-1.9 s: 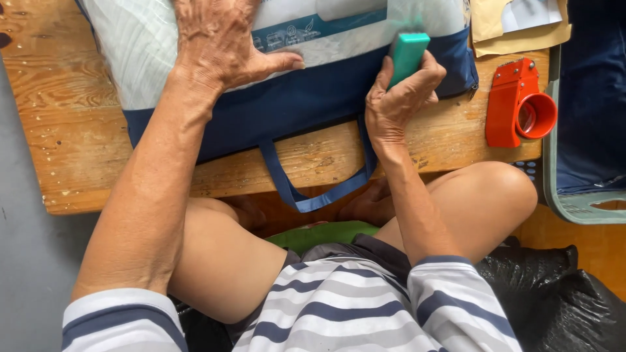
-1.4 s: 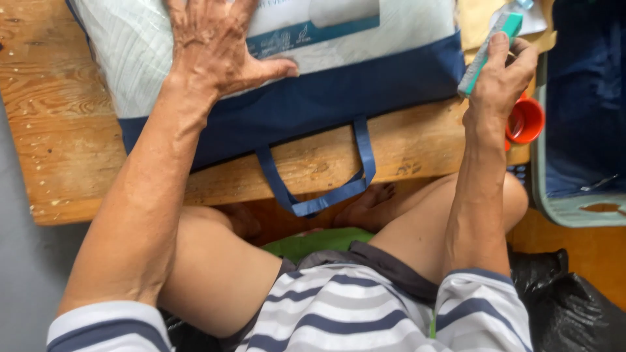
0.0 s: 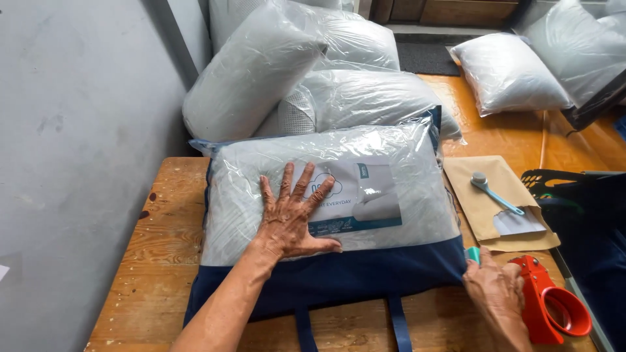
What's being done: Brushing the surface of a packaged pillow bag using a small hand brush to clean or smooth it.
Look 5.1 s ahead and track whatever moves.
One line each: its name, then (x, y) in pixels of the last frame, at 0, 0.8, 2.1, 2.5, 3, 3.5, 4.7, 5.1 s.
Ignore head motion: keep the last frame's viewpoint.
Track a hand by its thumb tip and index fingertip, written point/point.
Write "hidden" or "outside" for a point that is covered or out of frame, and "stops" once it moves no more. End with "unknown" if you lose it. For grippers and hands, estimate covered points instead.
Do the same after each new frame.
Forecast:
teal hand brush: (473, 257) (459, 248) (482, 243) (410, 220) outside (298, 284) (347, 237) (296, 294)
pillow in clear and navy bag: (328, 215) (328, 215) (328, 215) (313, 228) (301, 240) (292, 240) (271, 251) (273, 237)
left hand: (339, 251)/(332, 181) (338, 252)/(329, 179) (254, 198)/(210, 167) (210, 243)/(214, 261) (217, 305)/(233, 308) (235, 310)/(234, 329) (251, 319)/(244, 308) (267, 314)/(261, 293)
right hand: (474, 255)/(487, 244) (458, 248)/(470, 236) (471, 240)/(501, 229) (400, 223)/(422, 204) outside/(252, 331) (295, 295)/(297, 260) (338, 251)/(353, 220) (294, 302)/(294, 271)

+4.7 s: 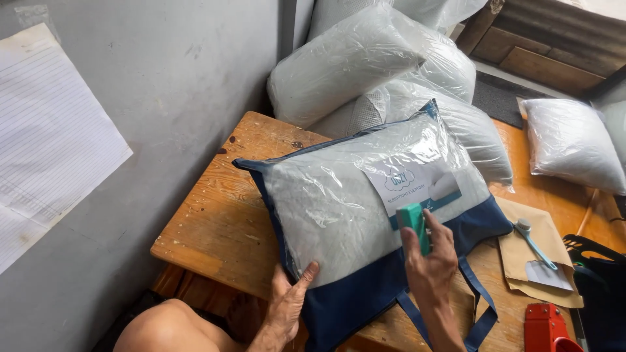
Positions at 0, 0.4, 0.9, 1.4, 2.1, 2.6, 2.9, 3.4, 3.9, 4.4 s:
teal hand brush: (413, 227) (360, 257) (380, 308) (394, 262) (442, 180) (352, 300) (423, 174) (331, 272) (319, 242) (377, 153)
pillow in clear and navy bag: (370, 210) (367, 202) (368, 204) (370, 210) (368, 211) (370, 203) (368, 211) (368, 208) (369, 207) (356, 207)
left hand: (315, 263)/(299, 256) (330, 264)/(316, 249) (320, 269)/(332, 269) (343, 280)/(347, 270) (336, 275)/(322, 257) (328, 270)/(322, 271) (310, 256)/(305, 250) (292, 254)/(305, 271) (289, 255)/(306, 269) (273, 245)/(272, 236)
right hand: (403, 236)/(422, 215) (355, 263)/(365, 238) (382, 306)/(392, 274) (392, 272)/(403, 246) (432, 188)/(446, 172) (349, 313)/(350, 284) (413, 183)/(426, 166) (332, 276)/(334, 255) (315, 253)/(321, 236) (370, 164)/(375, 150)

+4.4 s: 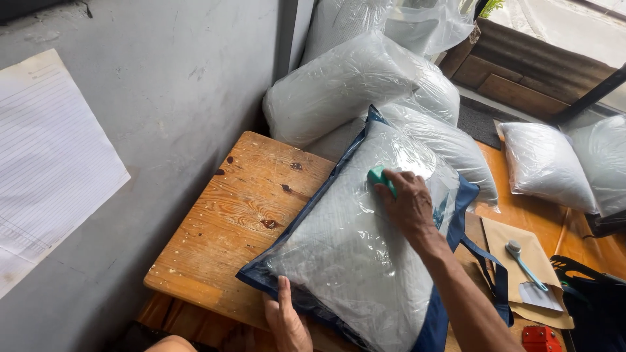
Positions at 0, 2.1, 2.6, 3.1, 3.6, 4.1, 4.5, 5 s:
teal hand brush: (381, 179) (285, 247) (279, 271) (295, 246) (274, 253) (276, 293) (259, 279) (323, 315)
pillow in clear and navy bag: (364, 235) hidden (379, 228) (375, 232) (379, 239) (378, 237) stops
right hand: (375, 190)/(380, 176) (285, 242)/(290, 238) (281, 277)/(283, 264) (288, 260)/(297, 237) (272, 265)/(283, 245) (281, 307)/(276, 285) (263, 293)/(261, 272) (320, 329)/(315, 304)

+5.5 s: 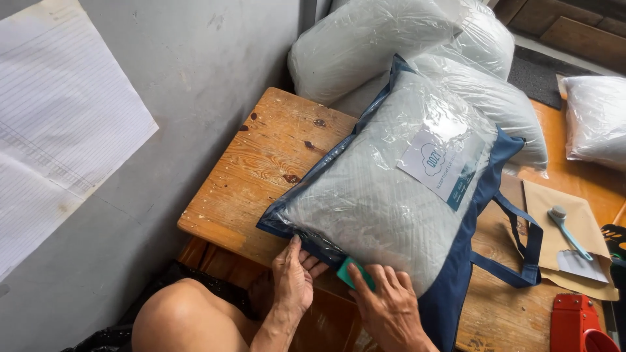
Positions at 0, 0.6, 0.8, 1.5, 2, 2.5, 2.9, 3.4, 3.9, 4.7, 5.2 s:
teal hand brush: (354, 275) (356, 266) (392, 308) (416, 333) (390, 302) (399, 322) outside (423, 348) outside (318, 221) (378, 139)
pillow in clear and navy bag: (399, 186) (396, 187) (399, 183) (393, 185) (395, 187) (398, 186) (398, 189) (396, 188) (397, 189) (393, 187) (383, 186)
left hand: (297, 235)/(311, 237) (306, 242)/(320, 245) (311, 243)/(322, 241) (323, 250)/(337, 253) (363, 288)/(380, 306) (367, 288)/(365, 313) (369, 277)/(388, 299) (368, 281)/(379, 312) (406, 309)/(413, 334) (397, 323)/(379, 323) (359, 253)/(345, 250)
right hand: (354, 287)/(350, 266) (354, 277)/(353, 257) (391, 314)/(387, 289) (417, 341)/(410, 318) (386, 315)/(388, 292) (390, 336)/(401, 313) outside/(431, 340) outside/(425, 337) outside/(439, 347) (319, 230)/(307, 225) (401, 133)/(395, 122)

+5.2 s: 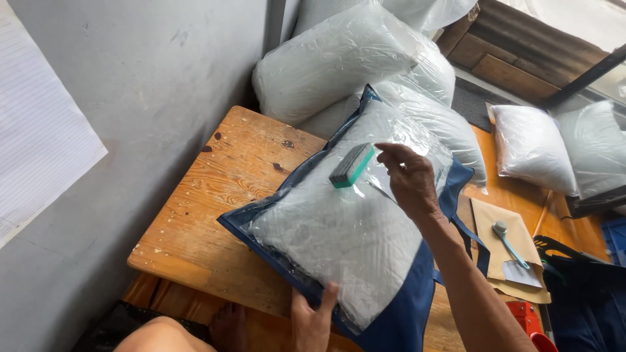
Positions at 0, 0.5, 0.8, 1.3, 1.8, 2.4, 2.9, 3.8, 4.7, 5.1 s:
teal hand brush: (352, 165) (335, 167) (302, 183) (352, 181) (372, 166) (305, 203) (383, 175) (398, 211) (427, 232) (410, 340)
pillow in clear and navy bag: (357, 210) (366, 210) (367, 210) (363, 210) (363, 209) (368, 209) (362, 211) (366, 207) (376, 211) (358, 208)
left hand: (336, 281)/(320, 277) (341, 280)/(326, 298) (309, 264)/(304, 292) (313, 271)/(318, 279) (310, 275)/(310, 301) (308, 277)/(307, 288) (303, 271)/(311, 296) (346, 284)/(340, 300) (380, 291)/(344, 288) (310, 273)/(300, 299)
right hand: (374, 160)/(369, 149) (321, 185)/(331, 169) (314, 200)/(323, 177) (368, 204)/(360, 176) (372, 186)/(367, 165) (318, 208)/(305, 196) (390, 194)/(388, 170) (404, 230)/(403, 203) (435, 252)/(429, 222) outside/(418, 328)

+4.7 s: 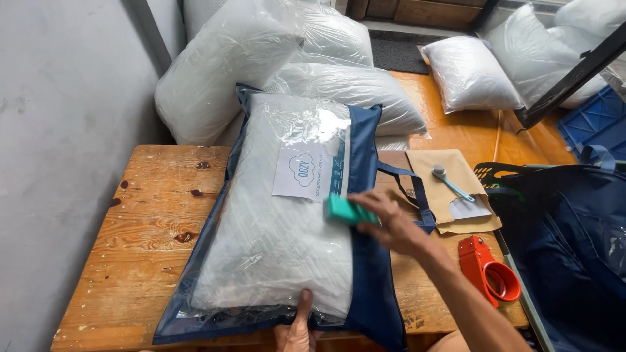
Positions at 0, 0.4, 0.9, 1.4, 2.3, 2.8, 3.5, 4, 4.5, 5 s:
teal hand brush: (350, 210) (373, 318) (397, 211) (365, 220) (373, 216) (281, 266) (348, 197) (408, 230) (402, 222) (388, 240)
pillow in clear and navy bag: (291, 207) (288, 206) (290, 209) (269, 210) (267, 220) (269, 222) (268, 217) (266, 217) (262, 212) (269, 214)
left hand: (308, 290)/(286, 294) (237, 296)/(247, 320) (327, 335)/(323, 331) (235, 243)/(215, 267) (281, 221)/(263, 180) (287, 236)/(268, 188) (316, 231)/(276, 177) (319, 240)/(297, 183) stops
right hand: (364, 226)/(348, 199) (380, 339)/(379, 303) (400, 228)/(405, 200) (365, 235)/(382, 210) (364, 234)/(380, 202) (275, 274)/(296, 245) (342, 214)/(352, 183) (403, 241)/(408, 216) (396, 233)/(403, 210) (407, 238)/(389, 222)

